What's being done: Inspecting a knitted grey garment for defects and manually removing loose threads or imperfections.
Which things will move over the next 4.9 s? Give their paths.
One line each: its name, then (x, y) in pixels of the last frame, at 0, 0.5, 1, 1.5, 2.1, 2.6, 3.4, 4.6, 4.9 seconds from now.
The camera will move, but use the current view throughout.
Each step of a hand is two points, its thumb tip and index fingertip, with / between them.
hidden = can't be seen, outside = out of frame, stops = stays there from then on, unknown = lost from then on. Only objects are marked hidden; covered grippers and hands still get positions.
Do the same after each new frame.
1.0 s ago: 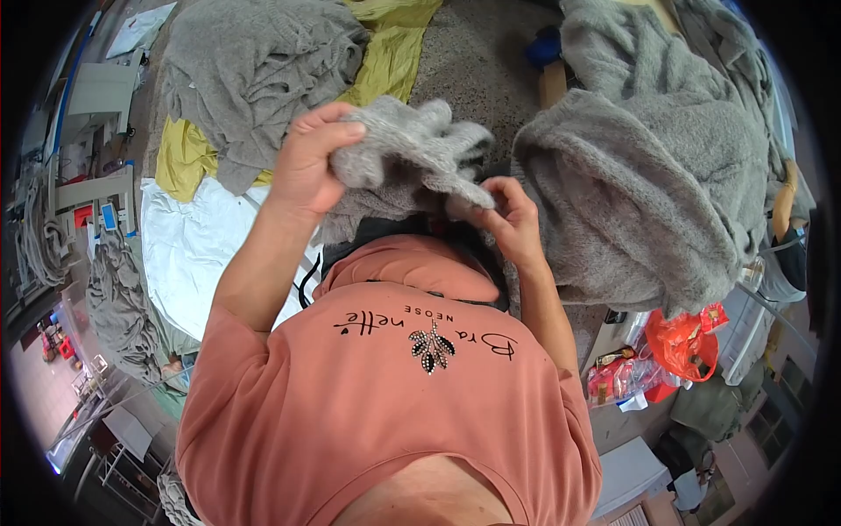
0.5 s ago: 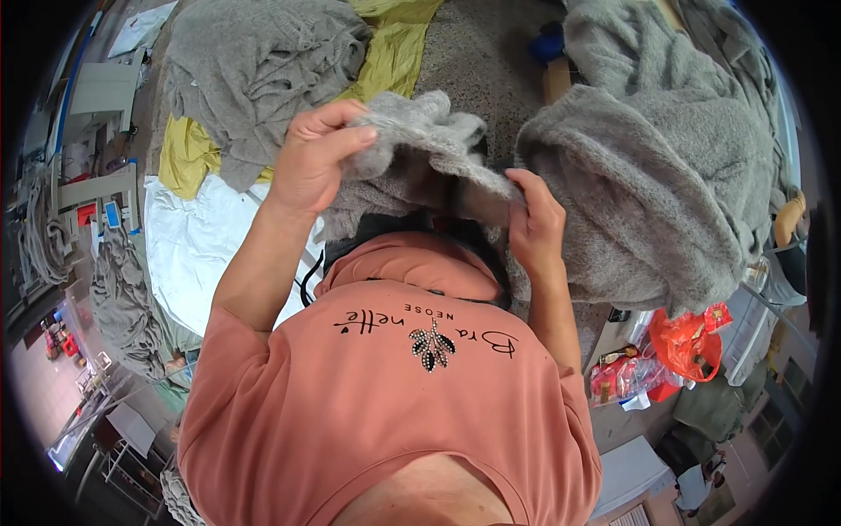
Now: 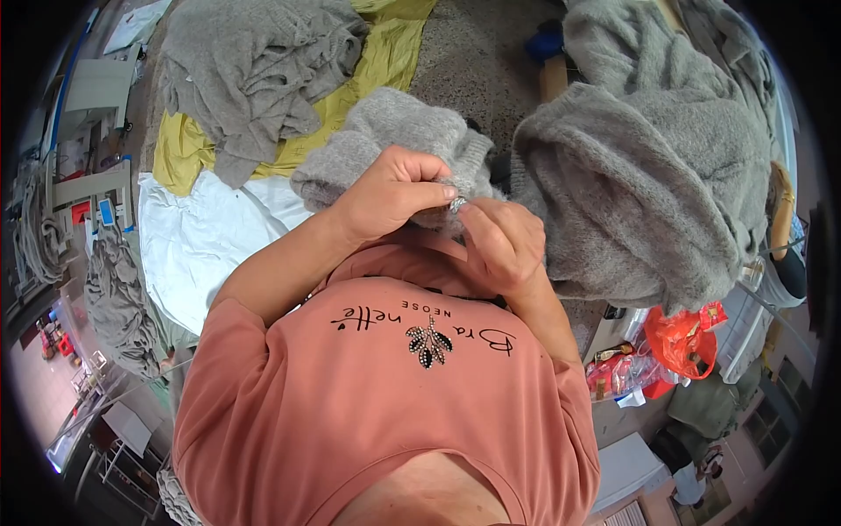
light grey fuzzy knitted garment: (394, 142) (390, 141) (386, 139) (385, 141) (383, 143) (396, 141) (410, 153) (390, 142) (388, 142)
left hand: (450, 197)/(452, 202) (440, 190)/(443, 188) (424, 184)/(431, 179) (424, 183)/(429, 179) (425, 177)/(429, 174) (407, 187)/(401, 187) (350, 160)/(359, 148) (431, 193)/(434, 194) (426, 190)/(430, 186)
right hand: (470, 222)/(466, 210) (470, 200)/(457, 185) (454, 193)/(446, 173) (449, 197)/(445, 185) (458, 186)/(448, 170) (466, 212)/(463, 202) (536, 191)/(543, 182) (450, 206)/(445, 197) (447, 199)/(441, 187)

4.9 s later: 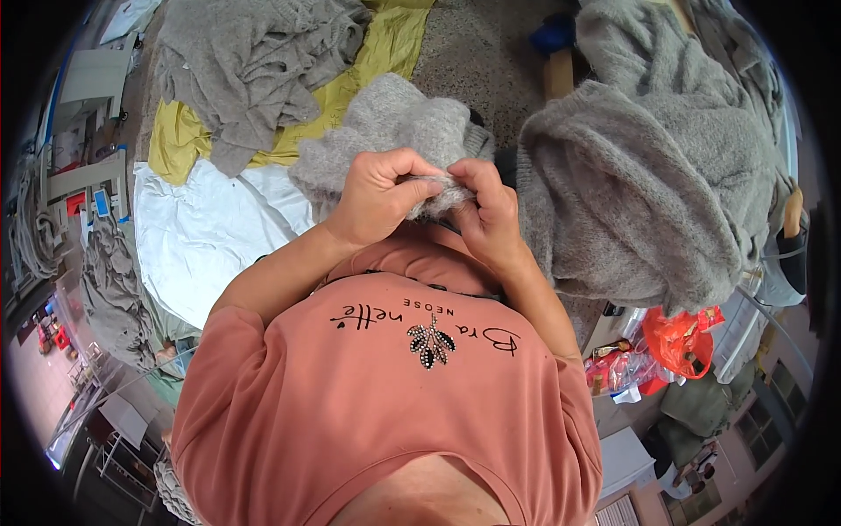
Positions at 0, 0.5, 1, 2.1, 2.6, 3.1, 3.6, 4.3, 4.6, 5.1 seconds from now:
light grey fuzzy knitted garment: (397, 133) (395, 139) (395, 141) (400, 149) (405, 150) (404, 147) (413, 140) (387, 135) (385, 137) (384, 142)
left hand: (435, 185)/(440, 180) (438, 194)/(444, 190) (443, 196)/(449, 195) (350, 193)/(347, 187) (374, 191)/(377, 187) (369, 189)/(373, 184) (409, 187)/(409, 184) (421, 189)/(424, 185) (421, 200)/(426, 189) (416, 200)/(419, 191)
right hand: (455, 194)/(451, 182) (458, 206)/(453, 198) (470, 208)/(463, 193) (512, 194)/(510, 185) (495, 208)/(491, 197) (491, 211)/(486, 200) (475, 243)/(464, 240) (447, 202)/(440, 192) (450, 201)/(438, 192) (440, 205)/(431, 191)

